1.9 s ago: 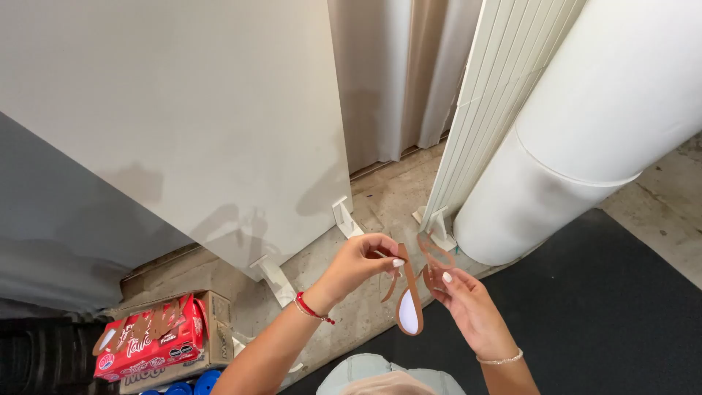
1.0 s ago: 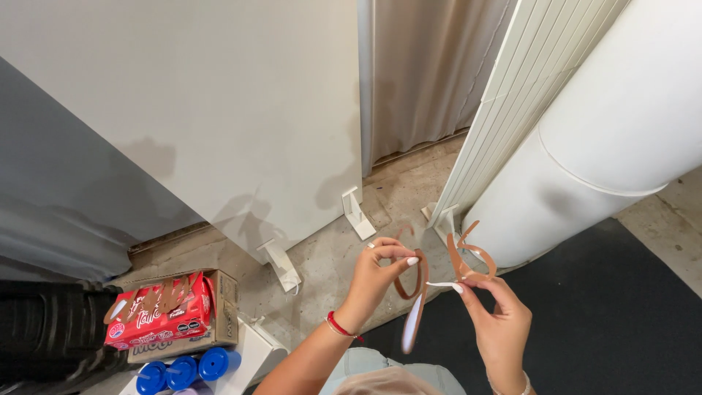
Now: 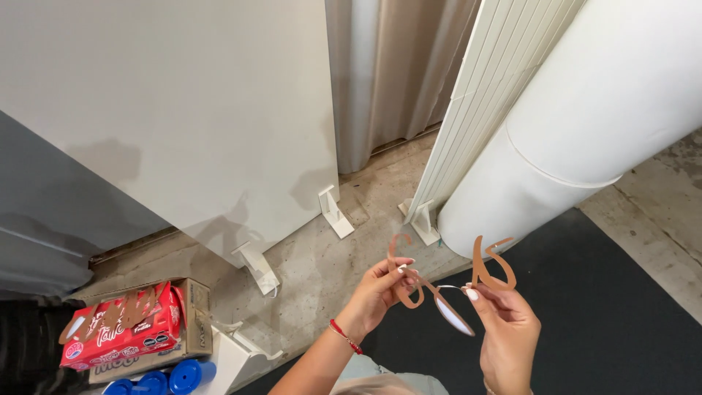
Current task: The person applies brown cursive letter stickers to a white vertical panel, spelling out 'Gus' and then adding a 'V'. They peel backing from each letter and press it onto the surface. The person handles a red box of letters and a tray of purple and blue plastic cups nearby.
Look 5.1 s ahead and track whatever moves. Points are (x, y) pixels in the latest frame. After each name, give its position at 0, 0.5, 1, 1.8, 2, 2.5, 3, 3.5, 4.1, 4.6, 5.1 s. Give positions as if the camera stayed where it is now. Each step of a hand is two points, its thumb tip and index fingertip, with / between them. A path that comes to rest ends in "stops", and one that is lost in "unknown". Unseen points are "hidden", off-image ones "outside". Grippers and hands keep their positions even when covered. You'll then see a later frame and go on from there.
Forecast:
brown cursive 'Gus' sticker: (448, 287) (440, 264) (385, 228) (254, 186) (242, 180) (232, 147) (209, 117) (215, 113) (209, 92) stops
left hand: (403, 267)/(411, 263) (392, 260)/(381, 233) (325, 237)/(321, 240) (204, 208)/(199, 205) (199, 204)/(186, 202) (186, 167)/(185, 171) (170, 139)/(170, 142) (184, 135)/(181, 139) (183, 75)/(194, 88) (190, 78)/(191, 83) (193, 82)/(195, 81)
right hand: (471, 291)/(477, 283) (467, 283)/(480, 266) (410, 252)/(416, 240) (286, 197)/(291, 172) (269, 186)/(270, 166) (240, 135)/(237, 123) (221, 106)/(225, 92) (218, 103)/(222, 90) (217, 103)/(216, 91) (212, 103)/(208, 88) (211, 97)/(201, 75)

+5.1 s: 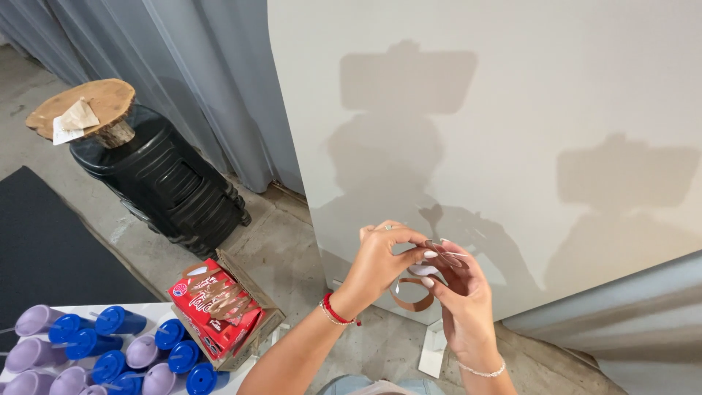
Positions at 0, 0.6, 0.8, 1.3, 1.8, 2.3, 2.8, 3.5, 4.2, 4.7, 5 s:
brown cursive 'Gus' sticker: (428, 270) (441, 263) (441, 264) (438, 263) (444, 249) (515, 282) (518, 301) (412, 266) (391, 241) (388, 230) (385, 223)
left hand: (427, 249)/(429, 251) (440, 250)/(441, 255) (444, 251)/(443, 256) (428, 242)/(430, 228) (401, 300)/(403, 291) (461, 291)/(471, 267) (460, 265)/(460, 250) (367, 242)/(368, 241) (347, 230)/(345, 230) (345, 218)/(344, 220) (345, 208)/(343, 207)
right hand: (426, 279)/(441, 245) (448, 266)/(449, 257) (446, 264)/(451, 258) (449, 262)/(449, 255) (466, 243)/(470, 240) (557, 276)/(563, 279) (568, 320)/(567, 320) (445, 285)/(456, 292) (412, 245)/(426, 246) (409, 233)/(421, 233) (412, 223)/(425, 224)

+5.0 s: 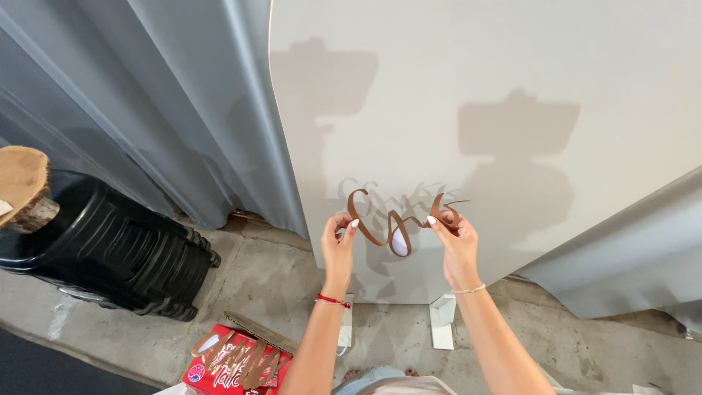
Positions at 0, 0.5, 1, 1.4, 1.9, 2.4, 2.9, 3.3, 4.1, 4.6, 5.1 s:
brown cursive 'Gus' sticker: (400, 224) (404, 207) (399, 193) (409, 183) (420, 184) (420, 182) (421, 182) (419, 182) stops
left hand: (356, 220)/(354, 220) (356, 209)/(352, 208) (349, 195)/(346, 195) (358, 186)/(352, 182) (370, 182)/(367, 183) (368, 177)/(367, 178) (370, 177)/(366, 179) (371, 173)/(354, 178) (396, 180)/(391, 144) (386, 182)/(385, 153) (386, 210)/(389, 187)
right hand: (427, 217)/(438, 214) (430, 202)/(438, 199) (429, 188)/(437, 187) (440, 180)/(448, 180) (449, 178)/(459, 181) (451, 178)/(463, 183) (450, 179)/(460, 183) (451, 181)/(461, 183) (452, 185)/(458, 184) stops

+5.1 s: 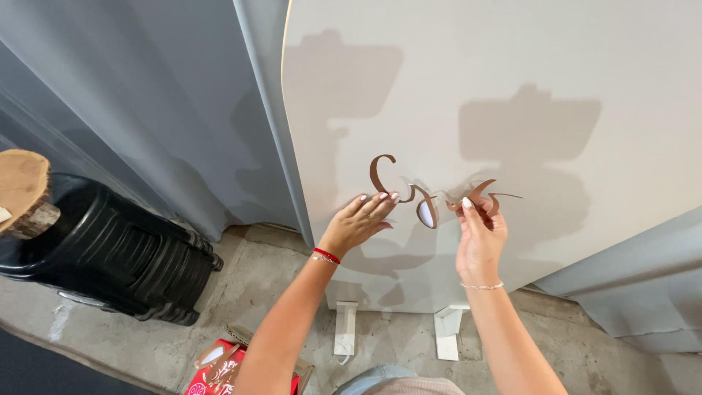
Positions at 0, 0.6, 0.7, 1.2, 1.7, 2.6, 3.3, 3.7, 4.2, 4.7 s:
left hand: (394, 222)/(399, 199) (406, 220)/(413, 197) (409, 219)/(415, 196) (400, 219)/(414, 206) (406, 214)/(411, 194) (418, 214)/(427, 185) (419, 240)/(436, 221) (423, 217)/(429, 211) (435, 180)/(432, 194) (429, 181)/(435, 188)

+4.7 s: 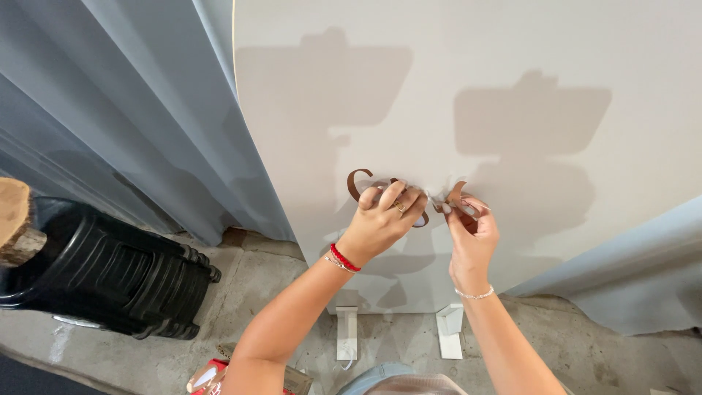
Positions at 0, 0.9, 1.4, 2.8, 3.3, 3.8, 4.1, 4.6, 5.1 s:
left hand: (412, 192)/(418, 199) (404, 207)/(413, 203) (413, 228)/(415, 216) (439, 187)/(467, 191) (448, 182)/(470, 191) (434, 180)/(477, 184) (430, 182)/(484, 179) (429, 181)/(487, 176) (427, 188)/(485, 180)
right hand: (449, 206)/(460, 201) (445, 204)/(460, 199) (443, 203)/(457, 201) (440, 206)/(451, 200) (439, 217)/(449, 207) (443, 229)/(455, 198) (438, 210)/(451, 206) (445, 209)/(454, 203) (452, 200)/(456, 207)

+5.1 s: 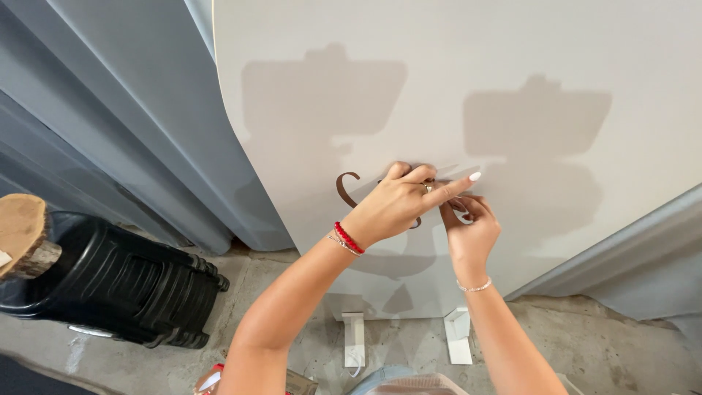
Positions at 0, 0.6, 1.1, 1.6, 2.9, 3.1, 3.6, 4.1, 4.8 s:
left hand: (416, 188)/(469, 177) (408, 229)/(422, 207) (422, 224)/(425, 197) (418, 225)/(425, 206) (419, 176)/(431, 191) (428, 175)/(429, 192) (425, 173)/(427, 189) (424, 181)/(430, 194) (421, 187)/(458, 168)
right hand: (444, 200)/(449, 206) (435, 199)/(444, 199) (436, 200)/(444, 197) (443, 197)/(440, 195) (442, 203)/(440, 193) (435, 208)/(444, 190) (439, 224)/(439, 216) (415, 216)/(435, 201) (419, 214)/(432, 195)

